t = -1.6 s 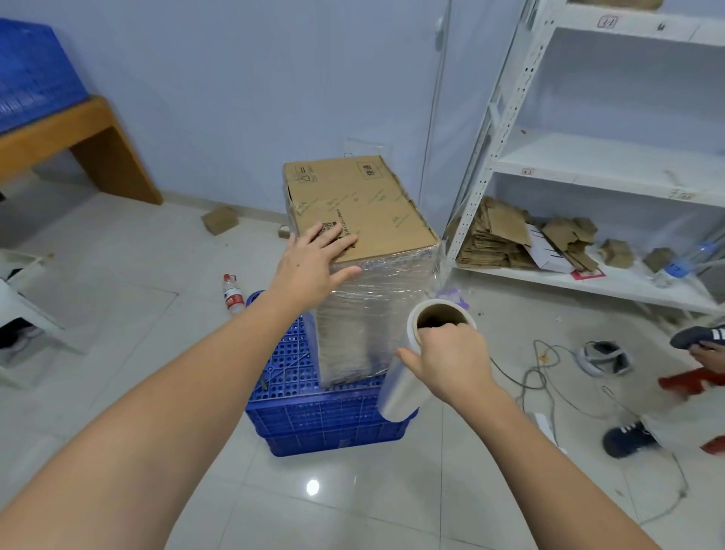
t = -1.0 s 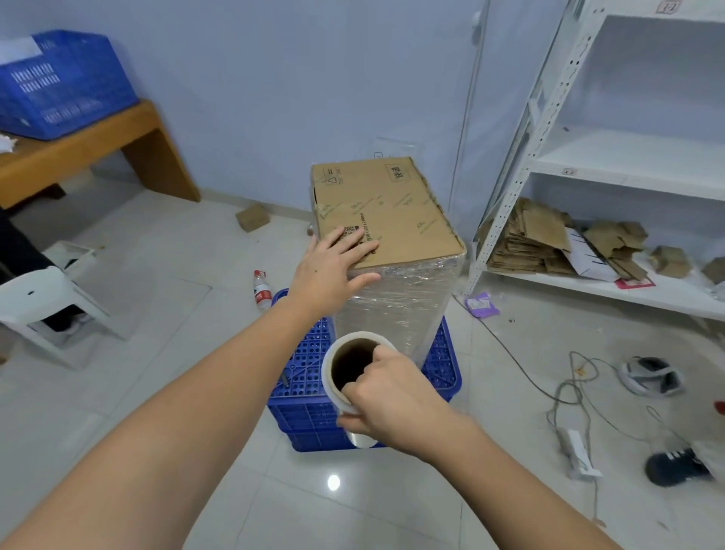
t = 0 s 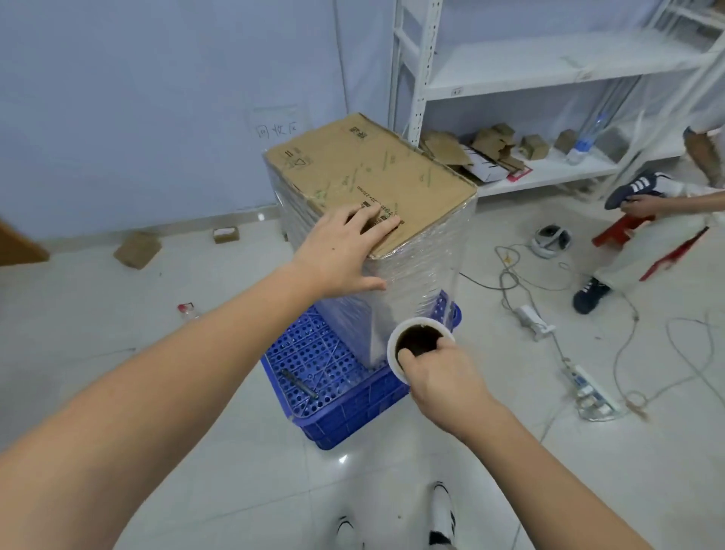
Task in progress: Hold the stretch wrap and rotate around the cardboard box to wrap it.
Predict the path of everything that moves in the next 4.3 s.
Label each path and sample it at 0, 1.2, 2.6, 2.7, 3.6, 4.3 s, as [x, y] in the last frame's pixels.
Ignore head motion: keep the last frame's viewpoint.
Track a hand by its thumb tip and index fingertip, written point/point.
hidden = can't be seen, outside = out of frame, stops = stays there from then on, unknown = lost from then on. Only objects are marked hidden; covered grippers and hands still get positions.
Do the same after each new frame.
roll of clear stretch wrap: [419, 361] [345, 369] [284, 353] [285, 354] [269, 324] [215, 290]
left hand: [388, 283]/[395, 211] [383, 290]/[391, 218] [380, 283]/[402, 214] [382, 281]/[404, 213] [312, 229]/[359, 185] [320, 225]/[359, 184]
right hand: [431, 405]/[422, 378] [338, 381]/[347, 372] [270, 372]/[289, 372] [272, 349]/[294, 349] [276, 280]/[300, 325] [221, 274]/[217, 290]

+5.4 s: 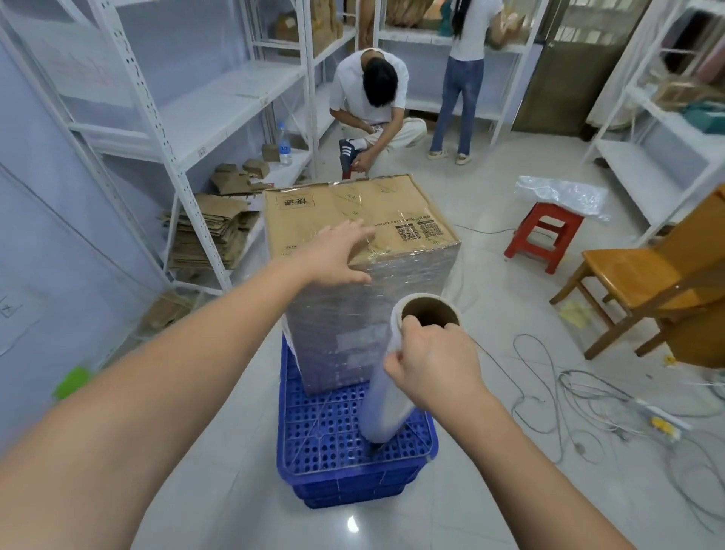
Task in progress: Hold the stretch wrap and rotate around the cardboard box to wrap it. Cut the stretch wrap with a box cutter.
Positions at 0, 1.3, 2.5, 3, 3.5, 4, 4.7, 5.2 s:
roll of clear stretch wrap: [400, 372] [268, 367] [316, 384] [320, 380] [316, 372] [322, 371] [325, 381] [322, 390]
black box cutter: [387, 443] [387, 443] [387, 443] [387, 443] [383, 445] [382, 436] [382, 425] [384, 433]
left hand: [371, 280]/[377, 223] [340, 277]/[353, 239] [317, 279]/[323, 265] [313, 278]/[321, 261] [313, 276]/[321, 261] [316, 277]/[322, 262] [314, 287]/[322, 269] [310, 293]/[322, 272]
right hand: [391, 340]/[411, 342] [241, 373]/[259, 368] [372, 433]/[354, 398] [407, 453]/[395, 429] [400, 460]/[390, 444] [407, 452]/[397, 443] [395, 444]/[379, 424] [382, 430]/[386, 442]

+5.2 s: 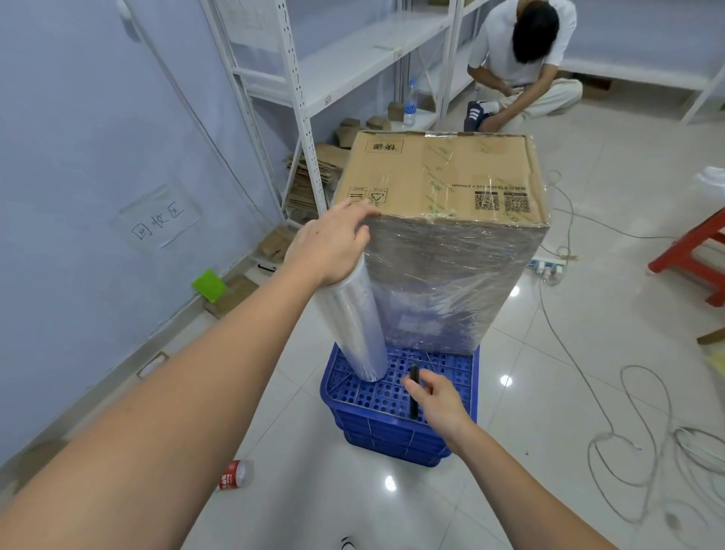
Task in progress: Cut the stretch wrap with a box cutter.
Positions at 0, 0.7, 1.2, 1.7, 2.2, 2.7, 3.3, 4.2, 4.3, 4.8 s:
roll of clear stretch wrap: [353, 318] [337, 321] [337, 323] [339, 324] [340, 321] [336, 320] [337, 315] stops
black box cutter: [415, 390] [419, 374] [420, 351] [423, 356] [421, 325] [425, 304] [428, 290] [399, 284] [398, 276] [394, 275]
left hand: [362, 224]/[381, 209] [375, 243]/[374, 212] [372, 247]/[375, 216] [369, 244]/[375, 217] [382, 249]/[380, 238] [388, 270]/[381, 259] [380, 252]/[379, 262] [382, 245]/[385, 253] stops
right hand: [407, 379]/[407, 392] [415, 376]/[401, 374] [421, 353]/[402, 348] [419, 358]/[412, 374] [430, 335]/[413, 349] [420, 323]/[416, 338] [419, 304]/[418, 333] [398, 297]/[400, 320] [396, 290]/[401, 314] [390, 286]/[393, 309]

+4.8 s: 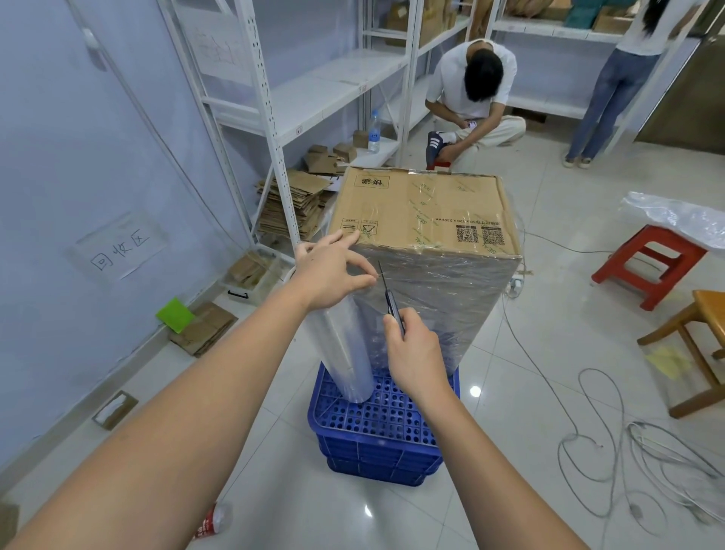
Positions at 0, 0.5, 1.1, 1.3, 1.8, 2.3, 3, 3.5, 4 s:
black box cutter: [392, 303] [391, 307] [384, 301] [385, 315] [385, 325] [385, 336] [386, 340] [391, 352] [393, 360]
left hand: [379, 278]/[379, 281] [377, 274]/[372, 281] [373, 276]/[369, 285] [372, 275]/[371, 282] [369, 276]/[368, 283] [364, 268]/[365, 275] stops
right hand: [389, 314]/[393, 335] [391, 319]/[397, 341] [383, 312]/[391, 329] [384, 328]/[392, 347] [384, 338]/[392, 353] [384, 351]/[390, 366] [386, 353]/[392, 366] [392, 366]/[398, 379] [395, 374]/[402, 382]

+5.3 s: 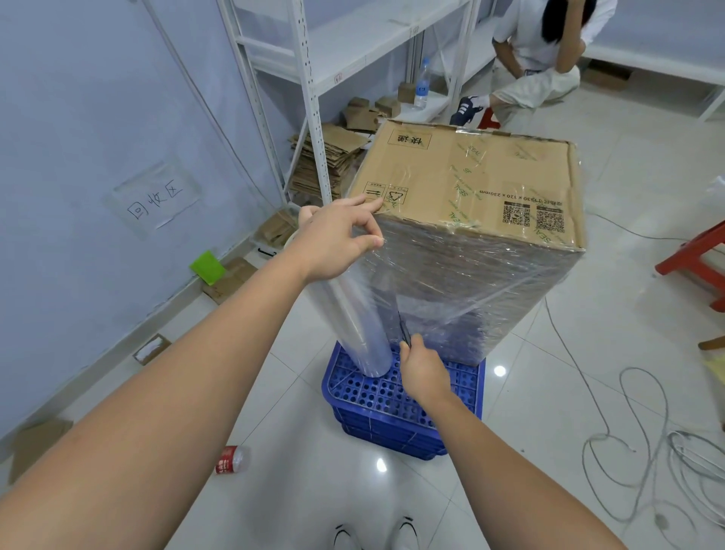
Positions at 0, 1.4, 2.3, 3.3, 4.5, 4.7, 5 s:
roll of clear stretch wrap: [348, 312] [335, 309] [326, 302] [316, 302] stops
black box cutter: [404, 330] [408, 348] [394, 341] [390, 341] [402, 362] [413, 380] [404, 362]
left hand: [382, 240]/[381, 247] [372, 257]/[349, 264] [331, 240]/[337, 250] [309, 241]/[322, 246] [301, 248]/[304, 258] stops
right hand: [406, 343]/[414, 352] [409, 360]/[416, 369] [398, 351]/[406, 358] [394, 351]/[401, 357] [405, 371]/[413, 375] [416, 389]/[423, 394] [407, 369]/[413, 374]

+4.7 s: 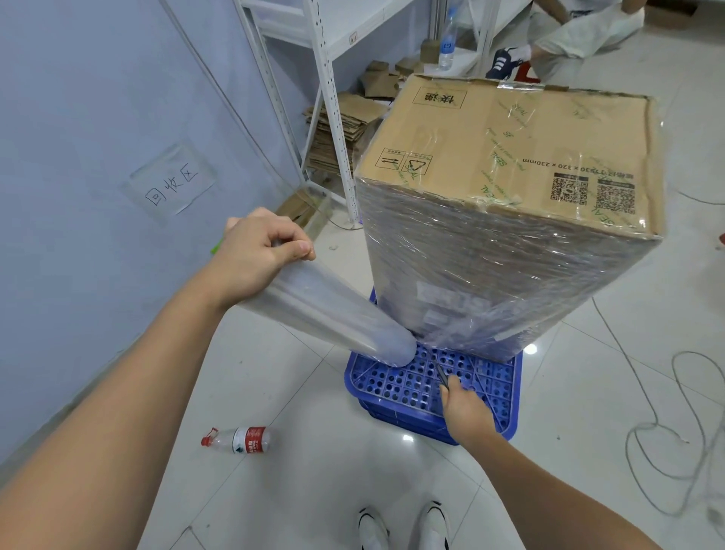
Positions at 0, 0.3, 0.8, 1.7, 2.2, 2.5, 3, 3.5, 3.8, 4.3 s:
roll of clear stretch wrap: [324, 306] [327, 306] [323, 307] [320, 307] [316, 310] [312, 312] [313, 310] [308, 312] [308, 312] [316, 307]
black box cutter: [442, 375] [432, 355] [431, 351] [439, 366] [435, 367] [427, 360] [432, 359] [428, 361] [437, 373] [449, 384]
left hand: [308, 241]/[313, 254] [314, 239]/[317, 254] [305, 240]/[314, 244] [307, 238]/[314, 247] [295, 242]/[304, 250] [291, 243]/[298, 251] [291, 244]/[298, 253] [284, 245]/[291, 255] [288, 247]/[297, 257] [297, 242]/[307, 252]
right hand: [445, 386]/[453, 390] [435, 363]/[441, 368] [433, 363]/[440, 368] [442, 377]/[448, 379] [438, 380]/[446, 385] [433, 371]/[439, 374] [437, 374]/[443, 378] [432, 373]/[439, 374] [441, 385]/[447, 386] [456, 403]/[460, 386]

